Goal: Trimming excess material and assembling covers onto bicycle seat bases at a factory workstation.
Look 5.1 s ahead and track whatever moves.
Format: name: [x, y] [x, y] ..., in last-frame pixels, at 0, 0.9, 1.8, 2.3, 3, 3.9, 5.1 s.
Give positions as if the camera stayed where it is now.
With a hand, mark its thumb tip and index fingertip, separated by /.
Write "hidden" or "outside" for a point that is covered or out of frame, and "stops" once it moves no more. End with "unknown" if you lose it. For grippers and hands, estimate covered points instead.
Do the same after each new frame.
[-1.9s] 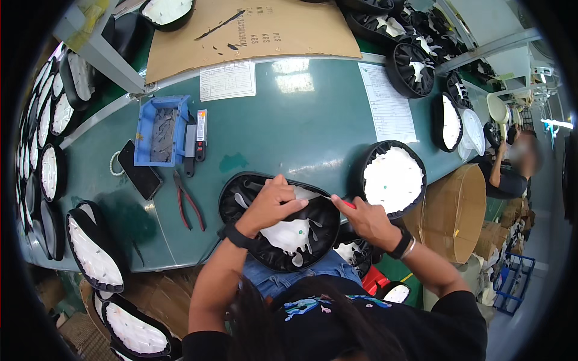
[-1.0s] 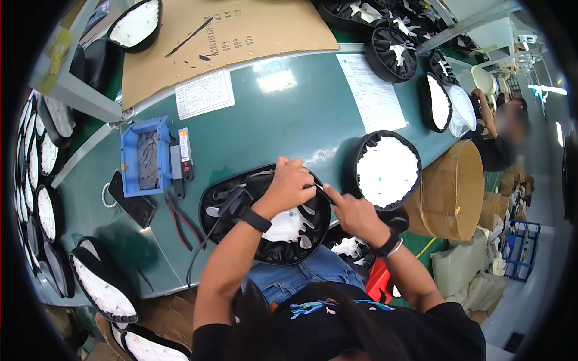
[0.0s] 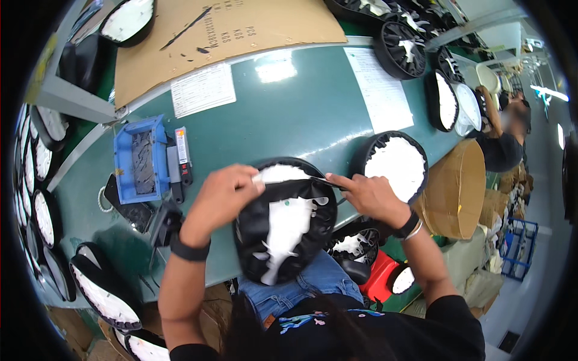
red utility knife: [332, 183] [333, 244] [320, 205] [330, 226] [333, 211] [311, 175] [375, 81]
black bicycle seat with white base: [284, 219] [272, 209] [262, 233] [256, 239] [257, 223] [271, 228] [181, 54]
black and white cover offcut: hidden [190, 212] [234, 252] [250, 265] [266, 244] [262, 213] hidden
left hand: [259, 188]/[248, 193] [122, 219]/[139, 217] [299, 223]/[288, 230] [314, 229]/[306, 235] [315, 196]/[306, 205] [233, 169]/[247, 187] [137, 88]/[154, 83]
right hand: [346, 194]/[330, 174] [335, 266]/[340, 238] [328, 216]/[320, 188] [343, 239]/[334, 218] [339, 226]/[338, 201] [323, 188]/[308, 165] [362, 91]/[366, 85]

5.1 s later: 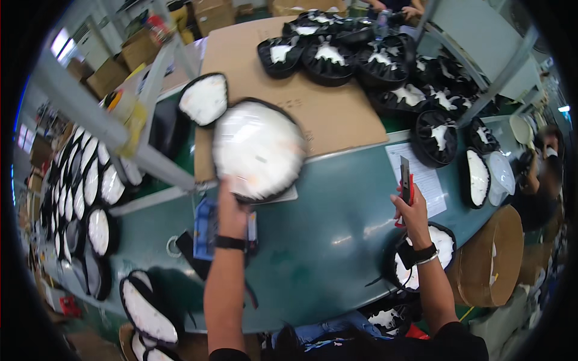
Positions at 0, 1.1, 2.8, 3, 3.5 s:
red utility knife: [406, 185] [366, 271] [381, 305] [376, 294] [377, 304]
black bicycle seat with white base: [258, 150] [184, 132] stops
black bicycle seat with white base: [400, 97] [323, 244] [330, 303] [331, 298] [326, 305]
left hand: [224, 174]/[236, 170] [271, 243]/[283, 237] [343, 299]/[337, 303] [360, 297]/[359, 291] [370, 315]/[360, 308]
right hand: [395, 195]/[400, 189] [365, 290]/[364, 283] [387, 315]/[376, 300] [383, 308]/[377, 291] [382, 318]/[381, 302]

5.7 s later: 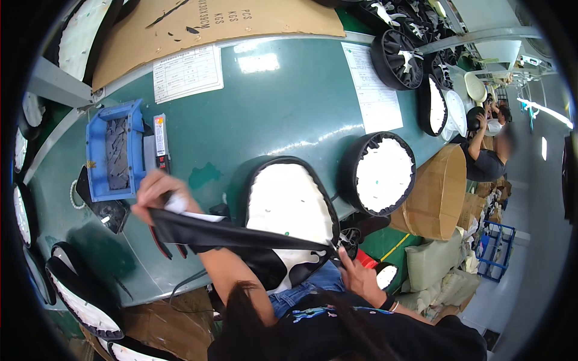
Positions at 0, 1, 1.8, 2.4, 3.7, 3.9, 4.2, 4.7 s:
red utility knife: [338, 255] [335, 201] [315, 194] [324, 216] [323, 233] [320, 254] [338, 188] [323, 107]
black bicycle seat with white base: [289, 217] [241, 229] [239, 203] [250, 198] [264, 227] [273, 222] [274, 215] [69, 178]
black and white cover offcut: [230, 235] [300, 257] [292, 235] [256, 185] [219, 202] [180, 240] [243, 296] [176, 283]
left hand: [169, 194]/[171, 202] [300, 211]/[292, 207] [296, 198]/[288, 189] [230, 169]/[219, 174] [160, 185]/[168, 190] [110, 210]/[121, 214] [218, 294]/[212, 269] [62, 223]/[71, 208]
right hand: [341, 269]/[341, 247] [336, 213]/[335, 186] [323, 210]/[315, 185] [323, 227]/[322, 205] [323, 249]/[327, 219] [321, 268]/[330, 240] [321, 209]/[341, 183] [309, 115]/[315, 102]

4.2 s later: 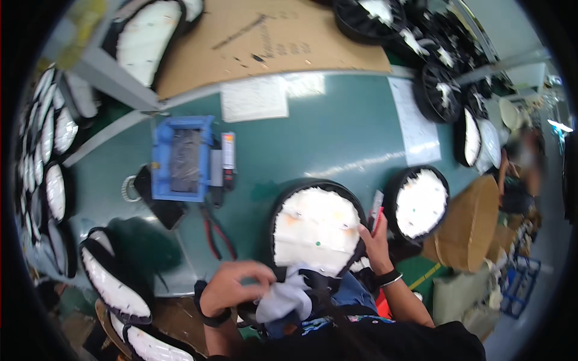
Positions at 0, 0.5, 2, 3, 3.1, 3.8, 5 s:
red utility knife: [376, 213] [370, 142] [358, 220] [364, 234] [363, 233] [362, 257] [353, 258]
black bicycle seat with white base: [316, 233] [120, 174] [77, 184] stops
black bicycle seat with white base: [368, 16] [368, 16] [306, 246] [307, 246] [306, 246] [303, 246] [292, 231]
black and white cover offcut: [289, 296] [229, 280] [229, 280] [229, 280] [229, 280] [229, 280] hidden
left hand: [263, 294]/[261, 272] [110, 213]/[121, 201] [328, 245]/[318, 244] [344, 242]/[341, 241] [346, 240]/[342, 240] [349, 231]/[331, 234] [358, 201]/[341, 204]
right hand: [359, 230]/[379, 208] [358, 149]/[363, 137] [356, 235]/[358, 221] [370, 249]/[366, 228] [369, 250]/[366, 229] [365, 270]/[367, 248] [353, 270]/[364, 246]

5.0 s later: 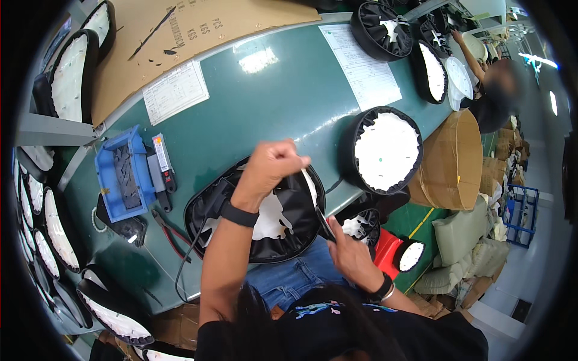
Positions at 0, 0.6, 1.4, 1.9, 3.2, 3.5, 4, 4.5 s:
red utility knife: [327, 227] [290, 156] [305, 168] [330, 181] [360, 211] [356, 213] [354, 230] [344, 202]
black bicycle seat with white base: [257, 212] [239, 204] [300, 220] [299, 224] [293, 220] [285, 217] [284, 220] [269, 213]
black and white cover offcut: hidden hidden hidden hidden [254, 281] [267, 261] [288, 239] [289, 228]
left hand: [307, 165]/[288, 173] [234, 163]/[230, 163] [284, 196]/[275, 203] [258, 234]/[242, 245] [176, 321]/[173, 307] [331, 224]/[322, 211] [323, 196]/[319, 205] [331, 183]/[315, 185]
right hand: [330, 241]/[335, 212] [305, 166]/[279, 151] [321, 171]/[290, 169] [346, 196]/[327, 173] [367, 227]/[360, 207] [366, 227]/[359, 207] [356, 243]/[358, 218] [347, 220]/[350, 193]

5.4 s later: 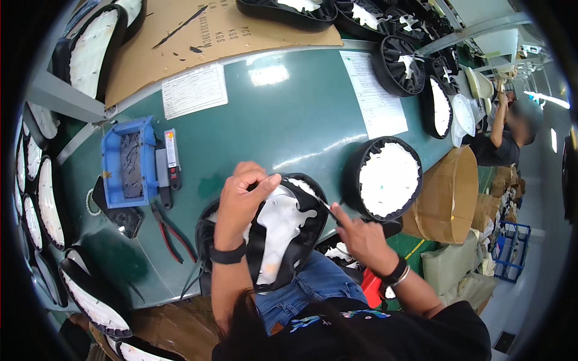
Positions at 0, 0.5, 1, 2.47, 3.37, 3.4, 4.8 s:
red utility knife: [332, 214] [304, 192] [333, 240] [343, 113] [392, 149] [392, 149] hidden
black bicycle seat with white base: [269, 230] [281, 241] [275, 230] [275, 230] hidden hidden hidden
black bicycle seat with white base: [287, 9] [287, 9] [287, 9] [286, 84] [356, 165] [356, 165] hidden
black bicycle seat with white base: [361, 17] [361, 17] [361, 17] [361, 17] [361, 17] [361, 17] [417, 109]
black and white cover offcut: [271, 221] [265, 237] [252, 306] hidden hidden hidden hidden
left hand: [265, 184]/[254, 194] [273, 199]/[262, 206] [217, 355]/[224, 335] [188, 195]/[174, 170] outside outside [394, 85]/[381, 79]
right hand: [340, 230]/[337, 203] [325, 208]/[305, 187] [334, 255]/[337, 228] [331, 126]/[327, 119] [492, 144]/[491, 136] [480, 135]/[477, 131] [454, 92]/[451, 92]

